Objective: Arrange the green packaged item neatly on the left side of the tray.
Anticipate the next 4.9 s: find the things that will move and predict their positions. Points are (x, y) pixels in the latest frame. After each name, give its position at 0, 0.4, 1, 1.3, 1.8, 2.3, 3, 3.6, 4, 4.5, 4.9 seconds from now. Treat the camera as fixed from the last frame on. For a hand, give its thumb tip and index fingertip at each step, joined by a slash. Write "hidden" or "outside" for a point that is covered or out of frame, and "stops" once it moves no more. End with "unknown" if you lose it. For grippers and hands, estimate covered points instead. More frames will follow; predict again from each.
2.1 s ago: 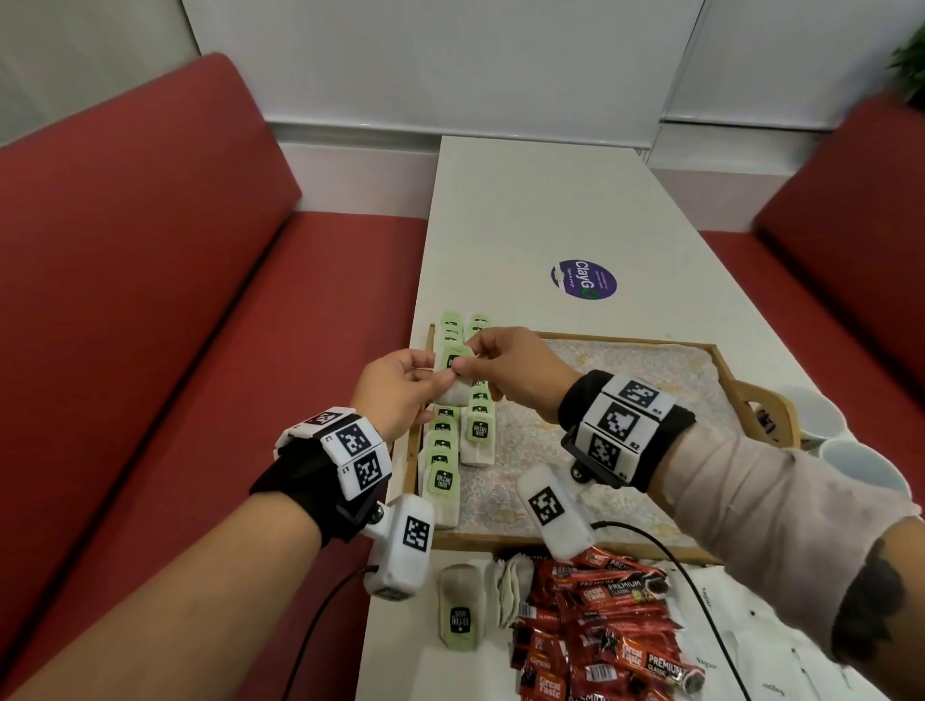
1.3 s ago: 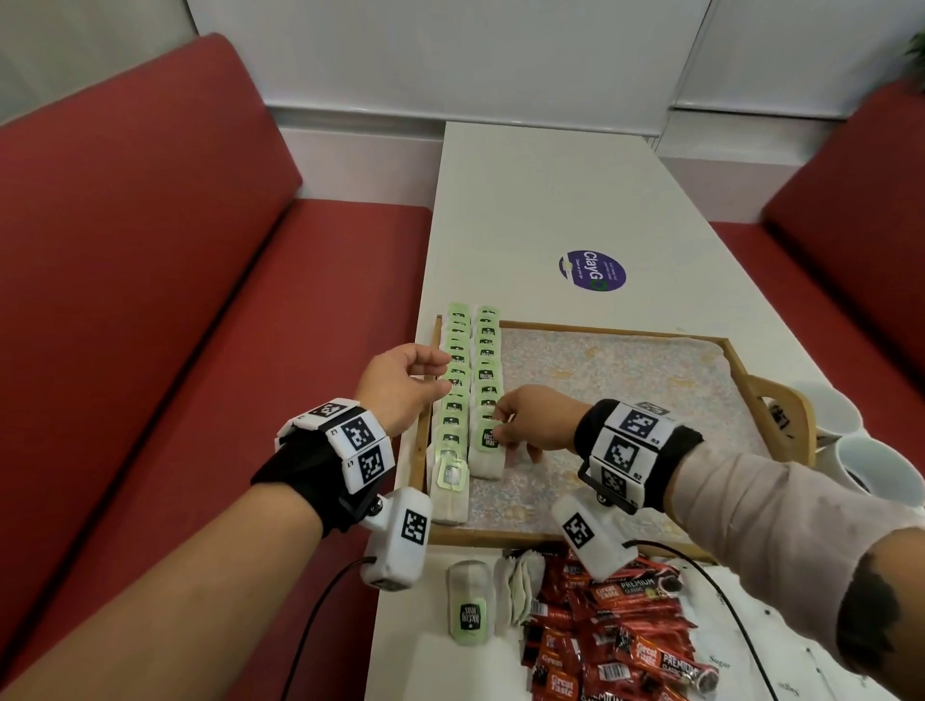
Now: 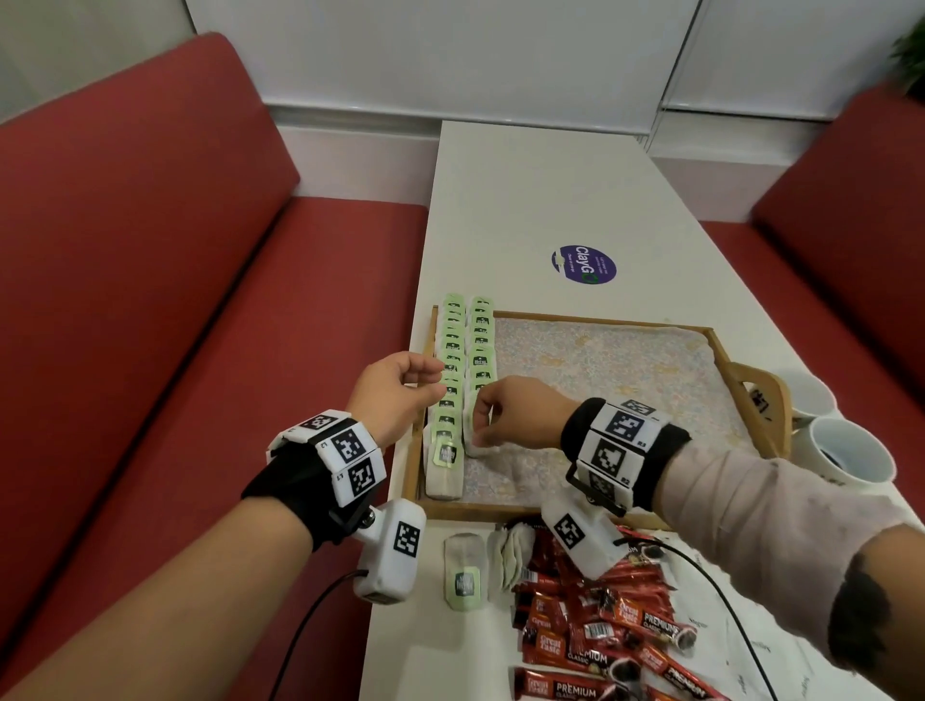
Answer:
green tea bag: (464, 572) (464, 572) (464, 572) (464, 572) (464, 572) (449, 585) (451, 504) (487, 458) (482, 443) stops
bunch of green tea bags: (512, 555) (512, 555) (489, 536) (453, 496) (400, 482) (389, 484) (395, 460) (407, 408) (414, 393) (417, 393) (431, 391)
left hand: (441, 383)/(443, 364) (444, 437)/(446, 418) (439, 521)/(449, 483) (486, 532)/(482, 488) (407, 484)/(424, 468) (398, 486)/(415, 472) (406, 465)/(423, 449) (418, 410)/(432, 395) (422, 395)/(436, 384) (427, 391)/(432, 376) (442, 394)/(445, 373)
right hand: (474, 438)/(477, 431) (521, 508)/(478, 519) (486, 525)/(487, 522) (466, 502)/(476, 508) (465, 559)/(441, 551) (444, 567)/(436, 556) (464, 494)/(483, 499) (496, 457)/(506, 449) (484, 421)/(497, 425) (483, 422)/(498, 419) (452, 375)/(463, 376)

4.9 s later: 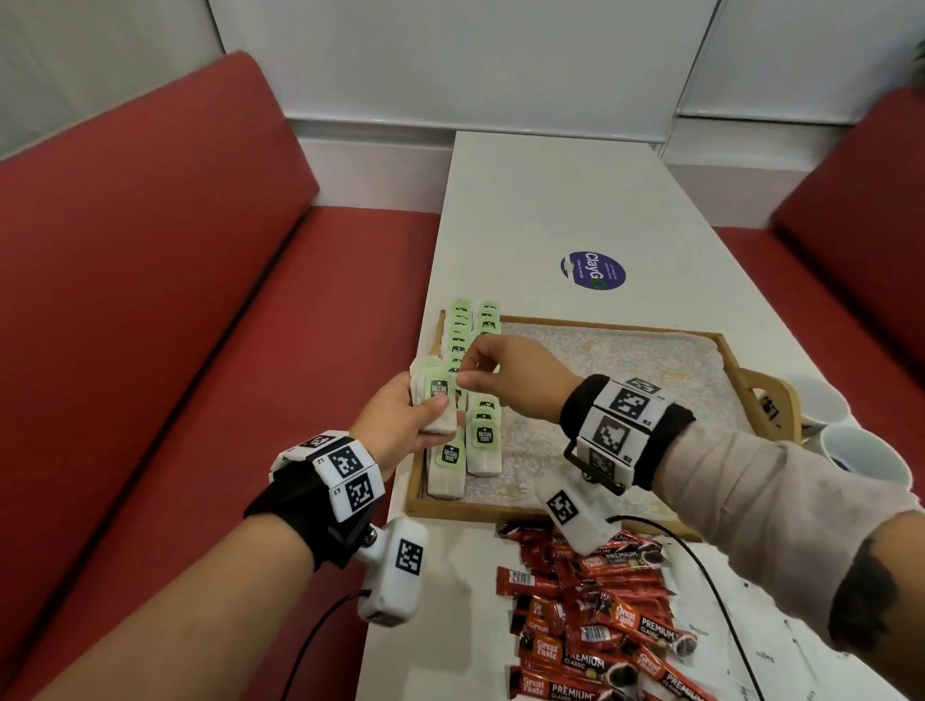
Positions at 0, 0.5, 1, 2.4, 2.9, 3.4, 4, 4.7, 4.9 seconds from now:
bunch of green tea bags: (434, 392) (432, 385) (420, 379) (423, 376) (426, 380) (429, 379) (406, 371) (400, 367) (408, 364)
green tea bag: hidden (450, 406) (484, 399) (482, 457) stops
green tea bag: hidden hidden hidden hidden hidden (457, 400) (438, 365) (436, 360) (448, 358)
left hand: (444, 395)/(448, 374) (461, 413)/(458, 383) (423, 370)/(436, 365) (427, 368)/(438, 366) (428, 383)/(438, 371) (449, 388)/(455, 378) (441, 387)/(444, 369) (439, 383)/(440, 368) (444, 378)/(445, 365)
right hand: (454, 376)/(465, 377) (445, 393)/(461, 381) (485, 386)/(491, 383) (473, 442)/(486, 426) (460, 439)/(468, 430) (462, 366)/(468, 376) (481, 371)/(480, 373) (459, 394)/(462, 400) (456, 397)/(461, 401)

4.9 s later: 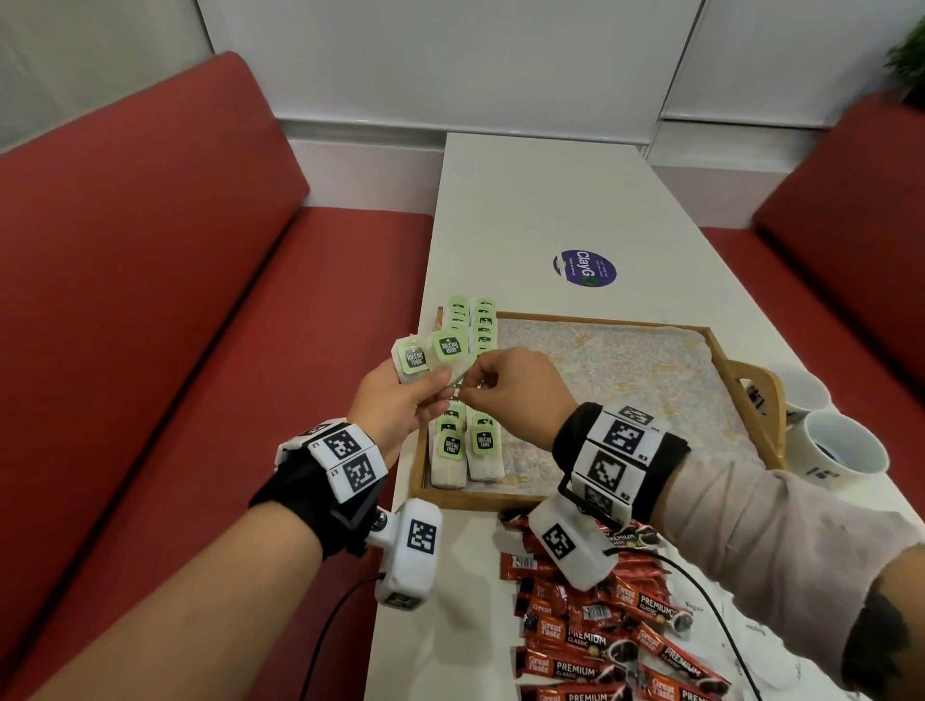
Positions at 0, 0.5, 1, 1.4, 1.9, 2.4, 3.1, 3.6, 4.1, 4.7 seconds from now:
bunch of green tea bags: (412, 357) (428, 372) (418, 376) (420, 380) (420, 379) (422, 380) hidden hidden hidden hidden
green tea bag: (451, 351) (463, 373) (485, 456) (487, 460) (485, 460) (479, 473) (486, 465) stops
left hand: (447, 371)/(448, 358) (461, 395)/(458, 374) (431, 376)/(438, 378) (432, 378)/(440, 383) (433, 380)/(440, 384) (430, 380)/(439, 384) (447, 423)/(447, 430) (443, 470)/(447, 463) (450, 481)/(449, 467) (453, 476)/(452, 457)
right hand: (459, 389)/(464, 393) (456, 367)/(456, 341) (483, 447)/(477, 437) (484, 453)/(476, 430) (483, 445)/(481, 427) (493, 485)/(480, 473) (467, 410)/(469, 408) (484, 401)/(485, 399) (479, 408)/(480, 403) (484, 415)/(485, 411)

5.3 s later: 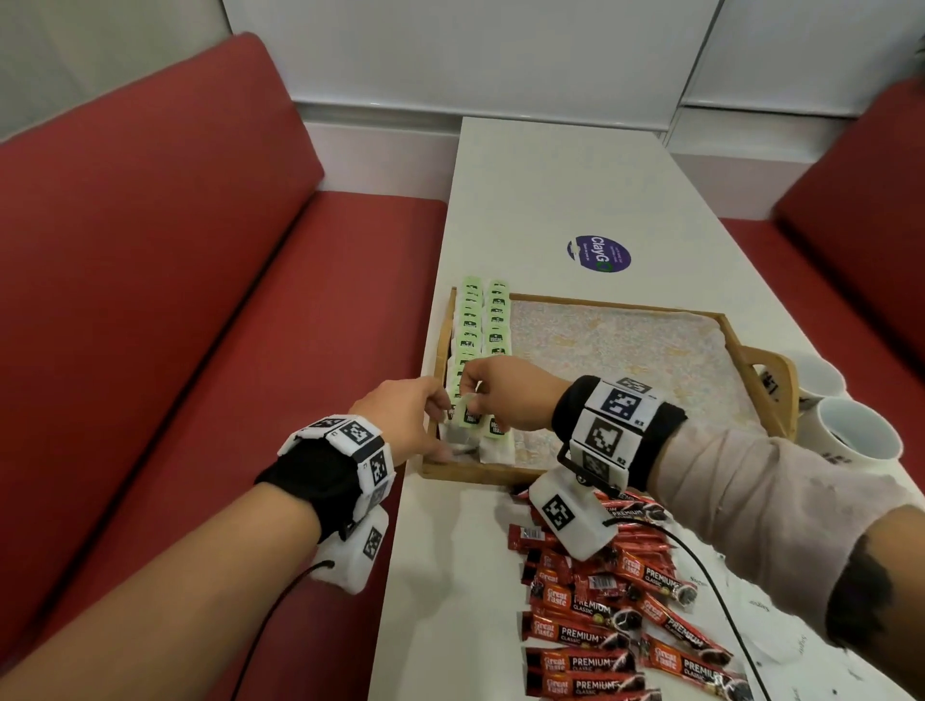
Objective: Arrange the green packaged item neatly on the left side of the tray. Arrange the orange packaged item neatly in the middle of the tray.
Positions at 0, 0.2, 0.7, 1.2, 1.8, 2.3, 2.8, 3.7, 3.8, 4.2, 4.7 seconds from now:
bunch of orange coffee sachets: (584, 663) (584, 663) (584, 663) (584, 663) (584, 663) (584, 663) (584, 663) (553, 638) (549, 640) (533, 611) (510, 601)
left hand: (452, 456)/(451, 411) (464, 438)/(450, 416) (458, 440)/(442, 425) (455, 445)/(453, 443) (468, 449)/(465, 415) (465, 435)/(470, 433) (488, 456)/(491, 444) (538, 593)/(561, 585) (536, 595)/(555, 585) outside/(537, 590) (536, 684)/(529, 623)
right hand: (466, 397)/(468, 400) (464, 401)/(463, 403) (457, 410)/(455, 402) (467, 381)/(459, 382) (461, 398)/(473, 397) (486, 376)/(488, 378) (527, 420)/(526, 416) outside/(581, 602) outside/(582, 611) outside/(566, 596) (559, 666)/(542, 609)

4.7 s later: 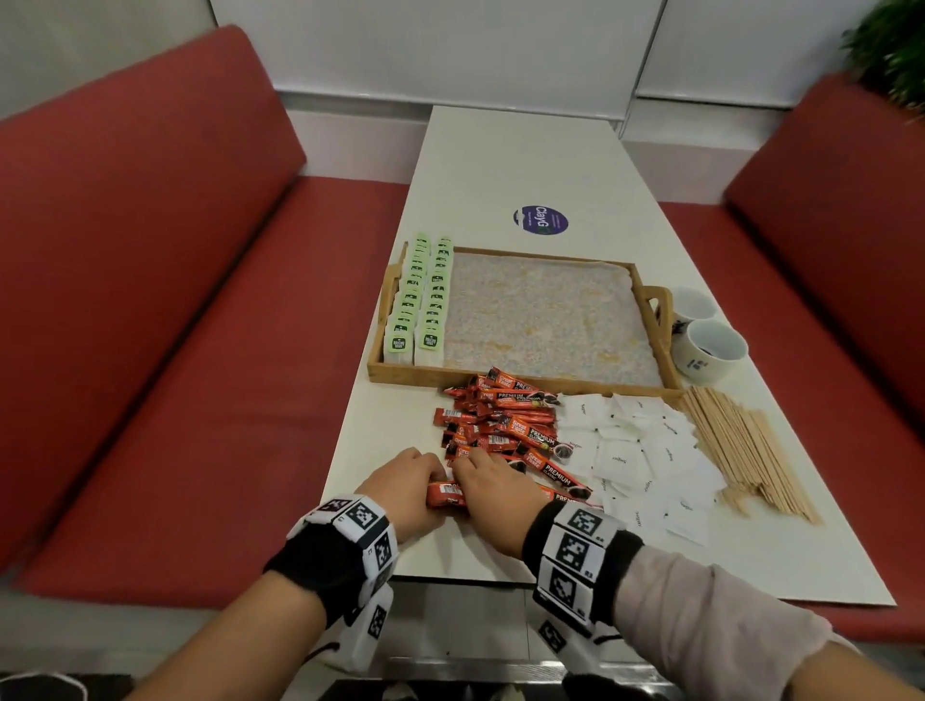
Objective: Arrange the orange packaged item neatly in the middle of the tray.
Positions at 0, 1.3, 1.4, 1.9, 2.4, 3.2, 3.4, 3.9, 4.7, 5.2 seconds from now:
bunch of orange coffee sachets: (448, 494) (443, 388) (444, 375) (420, 348) (412, 341) (438, 326) (450, 322) (422, 283) (412, 258) (408, 259)
orange coffee sachet: hidden hidden hidden hidden hidden (490, 299) (510, 303) (499, 263) (480, 250) (478, 254)
left hand: (444, 513)/(445, 478) (437, 406)/(419, 384) (433, 385)/(428, 383) (441, 340)/(454, 337) (415, 318)/(429, 320) (465, 293)/(461, 294) (490, 297)/(480, 288) (461, 258)/(450, 258) (436, 213)/(430, 220) (431, 215)/(427, 220)
right hand: (462, 499)/(454, 465) (432, 423)/(444, 432) (429, 407)/(438, 422) (401, 371)/(394, 355) (379, 366)/(408, 331) (508, 309)/(505, 317) (525, 305)/(524, 318) (526, 273)/(525, 277) (504, 250)/(501, 256) (501, 253)/(502, 254)

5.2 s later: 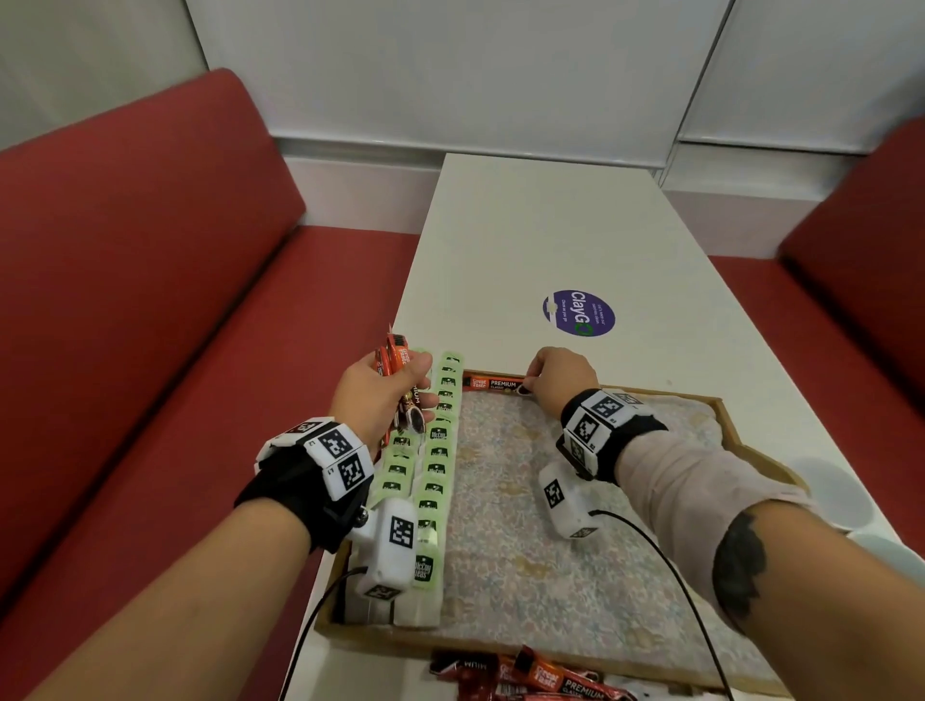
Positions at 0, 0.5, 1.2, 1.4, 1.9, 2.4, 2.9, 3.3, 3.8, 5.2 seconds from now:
bunch of orange coffee sachets: (400, 382) (396, 375) (419, 374) (419, 377) (440, 412) (437, 371) (406, 378) (411, 412) (411, 406) (402, 386)
orange coffee sachet: hidden hidden (438, 388) (461, 412) (488, 379) (470, 343) (489, 366) (497, 382) (493, 381) (487, 381)
left hand: (429, 355)/(422, 360) (415, 345)/(412, 360) (450, 348)/(448, 359) (467, 342)/(446, 356) (473, 380)/(454, 378) (475, 362)/(452, 357) (445, 364)/(419, 363) (438, 362)/(415, 360) (438, 354)/(414, 356) (427, 345)/(426, 346)
right hand: (530, 380)/(531, 379) (506, 387)/(524, 377) (433, 401)/(451, 402) (435, 404)/(453, 397) (490, 348)/(494, 341) (467, 392)/(478, 367) (519, 381)/(520, 379) (533, 398)/(531, 395) (522, 390)/(527, 386) (513, 390)/(518, 384)

